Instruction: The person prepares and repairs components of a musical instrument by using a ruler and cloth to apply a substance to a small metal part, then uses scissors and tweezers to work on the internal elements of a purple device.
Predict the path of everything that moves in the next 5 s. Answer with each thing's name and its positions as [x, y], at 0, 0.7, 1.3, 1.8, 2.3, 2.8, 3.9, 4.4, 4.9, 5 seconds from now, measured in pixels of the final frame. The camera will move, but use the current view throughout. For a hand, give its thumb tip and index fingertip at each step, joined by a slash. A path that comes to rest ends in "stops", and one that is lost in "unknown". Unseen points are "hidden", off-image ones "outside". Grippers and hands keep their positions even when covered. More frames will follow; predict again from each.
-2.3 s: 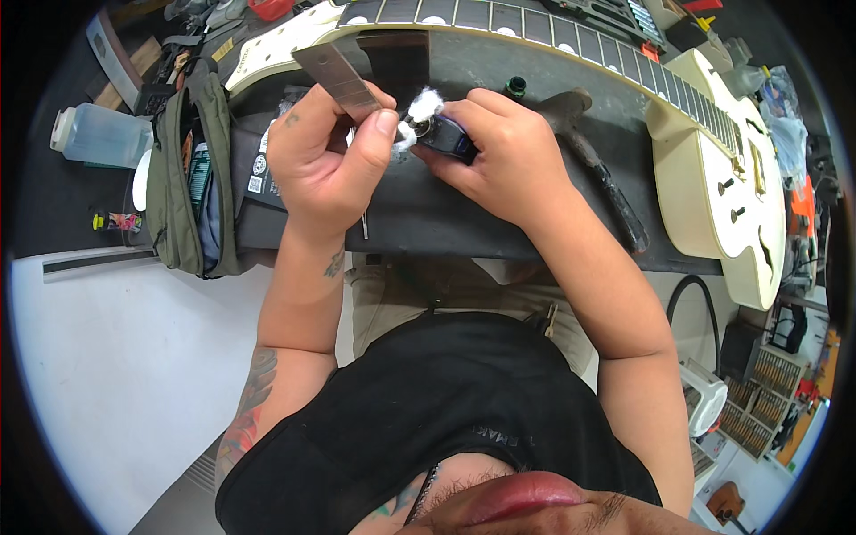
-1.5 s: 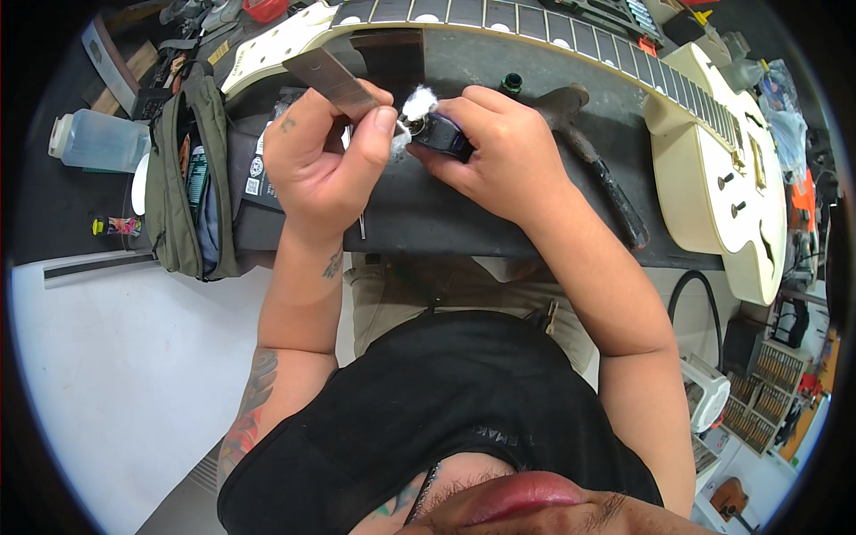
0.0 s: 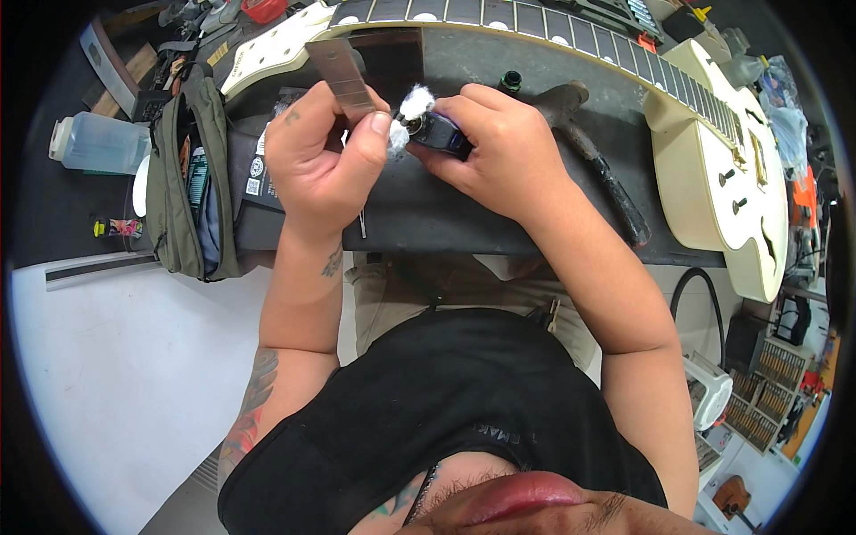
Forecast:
flat steel snap-off blade: [344, 78] [336, 75] [323, 70] [314, 71] [328, 73] [330, 81] [342, 86] [351, 85] [345, 85] [344, 85]

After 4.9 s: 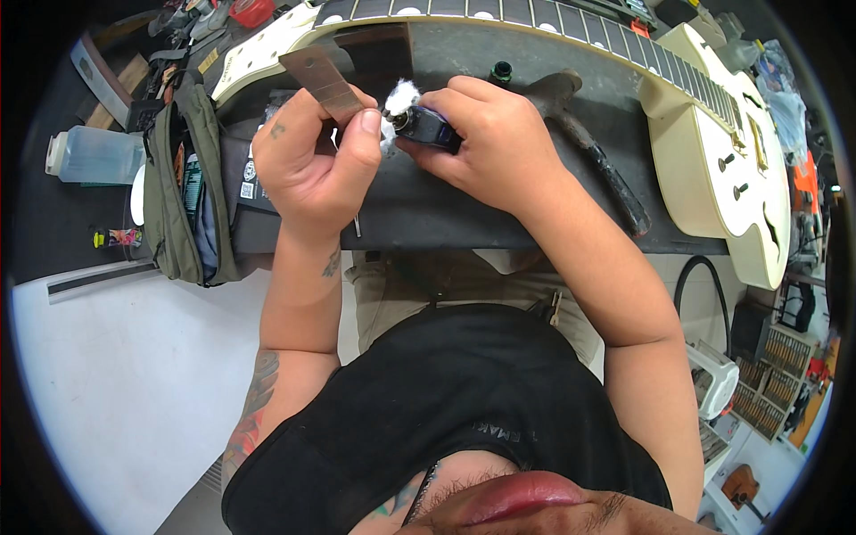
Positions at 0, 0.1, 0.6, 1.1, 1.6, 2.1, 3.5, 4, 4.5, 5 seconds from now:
flat steel snap-off blade: [325, 84] [324, 84] [312, 81] [254, 66] [258, 154] hidden [256, 142] stops
purple vape device with cotton wick: [424, 127] [424, 128] [424, 126] [443, 111] [451, 133] [445, 132] [451, 153] stops
small silver scissors: hidden hidden hidden hidden hidden [558, 175] [499, 206] [450, 182] [452, 167] [448, 165]
left hand: [367, 114]/[368, 104] [367, 111]/[367, 104] [353, 115]/[354, 105] [284, 69]/[293, 56] [253, 184]/[243, 170] [325, 148]/[324, 124] [416, 127]/[410, 100] [413, 123]/[411, 112] stops
right hand: [418, 145]/[428, 110] [418, 144]/[428, 110] [417, 143]/[429, 110] [437, 139]/[422, 81] [418, 159]/[452, 131] [422, 153]/[461, 135] [511, 220]/[487, 200] [457, 200]/[439, 204] [456, 177]/[441, 186] [449, 182]/[439, 189]

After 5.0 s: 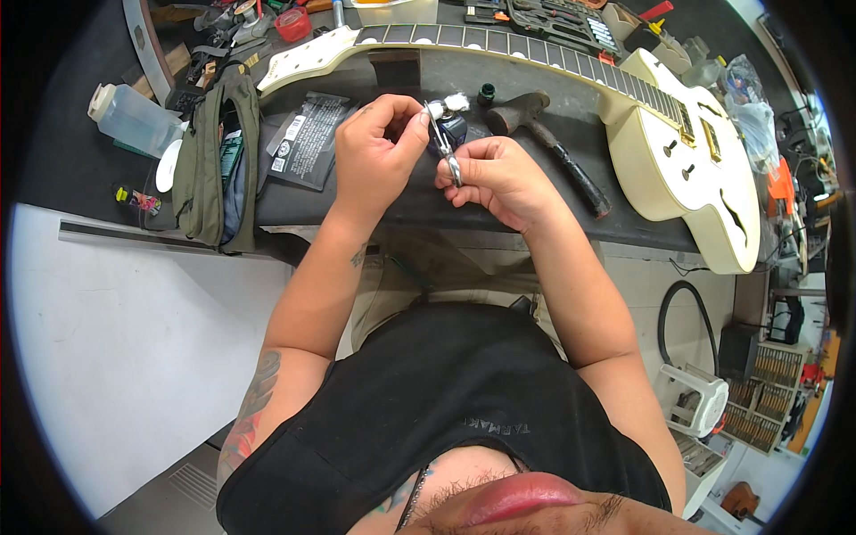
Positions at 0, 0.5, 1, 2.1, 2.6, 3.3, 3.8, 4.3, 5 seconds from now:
small silver scissors: [445, 150] [448, 151] [450, 148] [515, 168] [533, 156] [532, 147] [529, 150] [500, 164] [452, 142]
left hand: [424, 117]/[419, 116] [423, 118]/[418, 119] [420, 119]/[416, 120] [322, 131]/[330, 117] [416, 142]/[389, 121] [427, 145]/[443, 110] [423, 130]/[402, 97] [427, 122]/[422, 116] [423, 124]/[420, 115]
right hand: [446, 161]/[438, 172] [447, 164]/[443, 175] [447, 161]/[454, 180] [528, 196]/[502, 197] [534, 176]/[505, 174] [542, 161]/[516, 172] [532, 166]/[513, 177] [511, 177]/[495, 188] [453, 157]/[451, 168]

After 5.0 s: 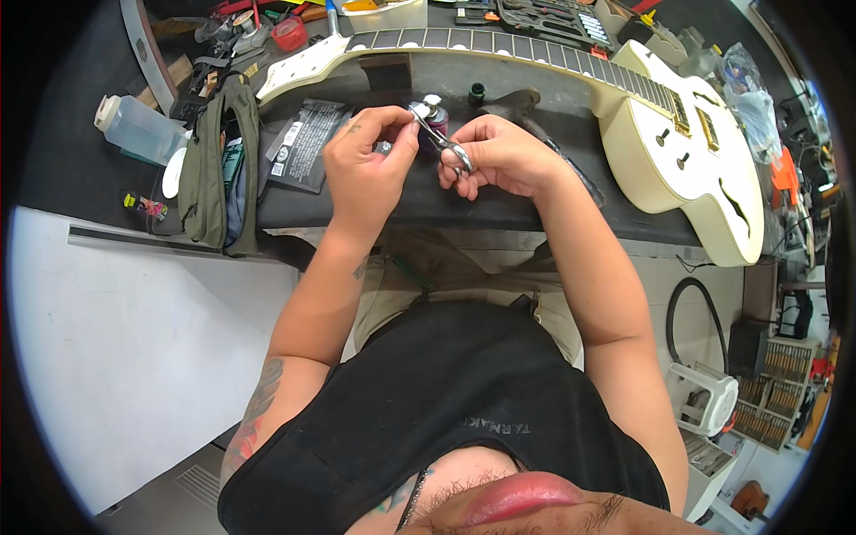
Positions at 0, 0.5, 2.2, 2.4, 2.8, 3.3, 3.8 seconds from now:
small silver scissors: [443, 142] [443, 144] [503, 164] [504, 156] stops
white cotton scraps: hidden hidden [319, 122] [322, 141] [448, 272] hidden hidden
left hand: [413, 125]/[410, 116] [413, 131]/[410, 122] [306, 136]/[316, 125] [309, 152]/[317, 133] [428, 263]/[440, 259] [469, 264]/[493, 262] [503, 280]/[525, 266]
right hand: [444, 156]/[443, 167] [443, 159]/[455, 171] [519, 183]/[540, 173] [519, 171]/[534, 160] [491, 254]/[492, 232] [477, 279]/[472, 257] [528, 271]/[534, 267]

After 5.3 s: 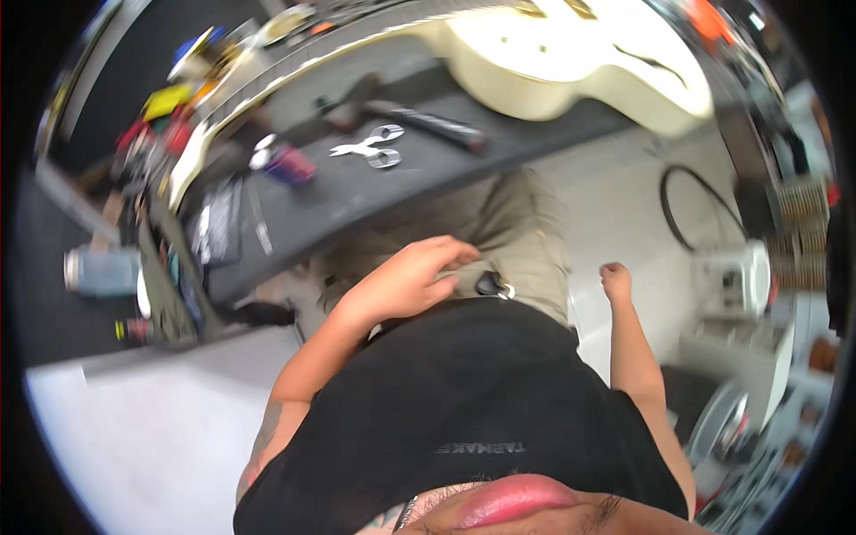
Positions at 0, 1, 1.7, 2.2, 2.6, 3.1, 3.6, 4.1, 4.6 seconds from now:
purple vape device with cotton wick: [286, 163] [302, 182] [300, 174] [301, 172] [299, 171] [289, 170] [297, 170] [286, 175] [291, 170]
long metal tweezers: [258, 217] [258, 217] [258, 217] [258, 217] [258, 217] [257, 204] [246, 202] [252, 191] [254, 193]
left hand: [450, 276]/[473, 253] [323, 183]/[298, 144] [331, 175]/[295, 144] [329, 178]/[293, 143] [323, 178]/[281, 143] [264, 210]/[251, 210] [249, 217]/[248, 212] [250, 200]/[249, 187] [250, 205]/[249, 192]
right hand: [605, 270]/[608, 272] [333, 166]/[324, 144] [310, 170]/[303, 145] [307, 160]/[306, 145] [312, 149]/[308, 133] [303, 178]/[302, 127] [315, 168]/[293, 120] [300, 168]/[313, 151] [305, 171]/[313, 130]

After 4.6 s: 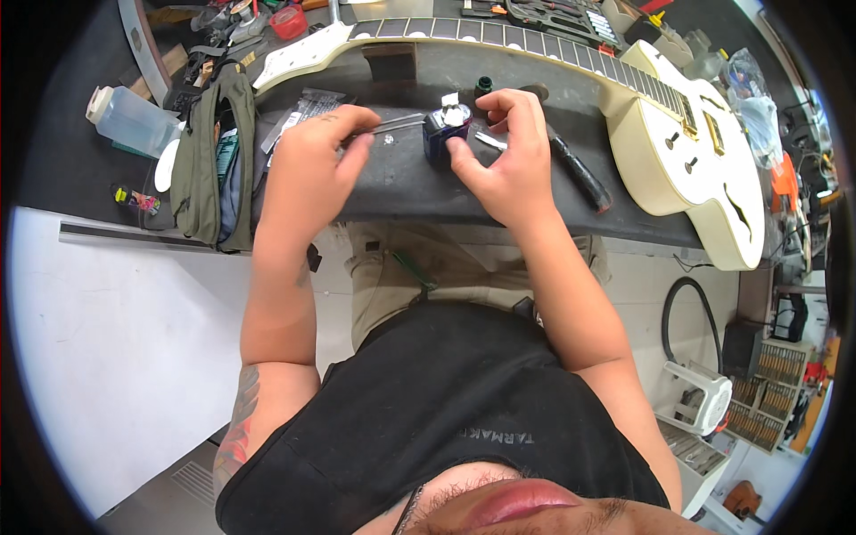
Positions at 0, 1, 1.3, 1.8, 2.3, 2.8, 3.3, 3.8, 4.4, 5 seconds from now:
long metal tweezers: [380, 127] [339, 142] stops
left hand: [367, 136]/[372, 121] [428, 128]/[434, 81] [456, 172]/[452, 109] [458, 162]/[441, 116] [449, 157]/[433, 103] [460, 159]/[454, 106] [459, 158]/[453, 107] [442, 151]/[452, 100] [445, 153]/[451, 107] [430, 151]/[442, 107]
right hand: [449, 139]/[482, 107] [463, 132]/[479, 108] [528, 152]/[533, 139] [468, 118]/[466, 94] [483, 114]/[482, 100] [471, 115]/[474, 107] [469, 113]/[475, 106] [462, 132]/[462, 118] [481, 150]/[492, 124] [467, 153]/[477, 123]

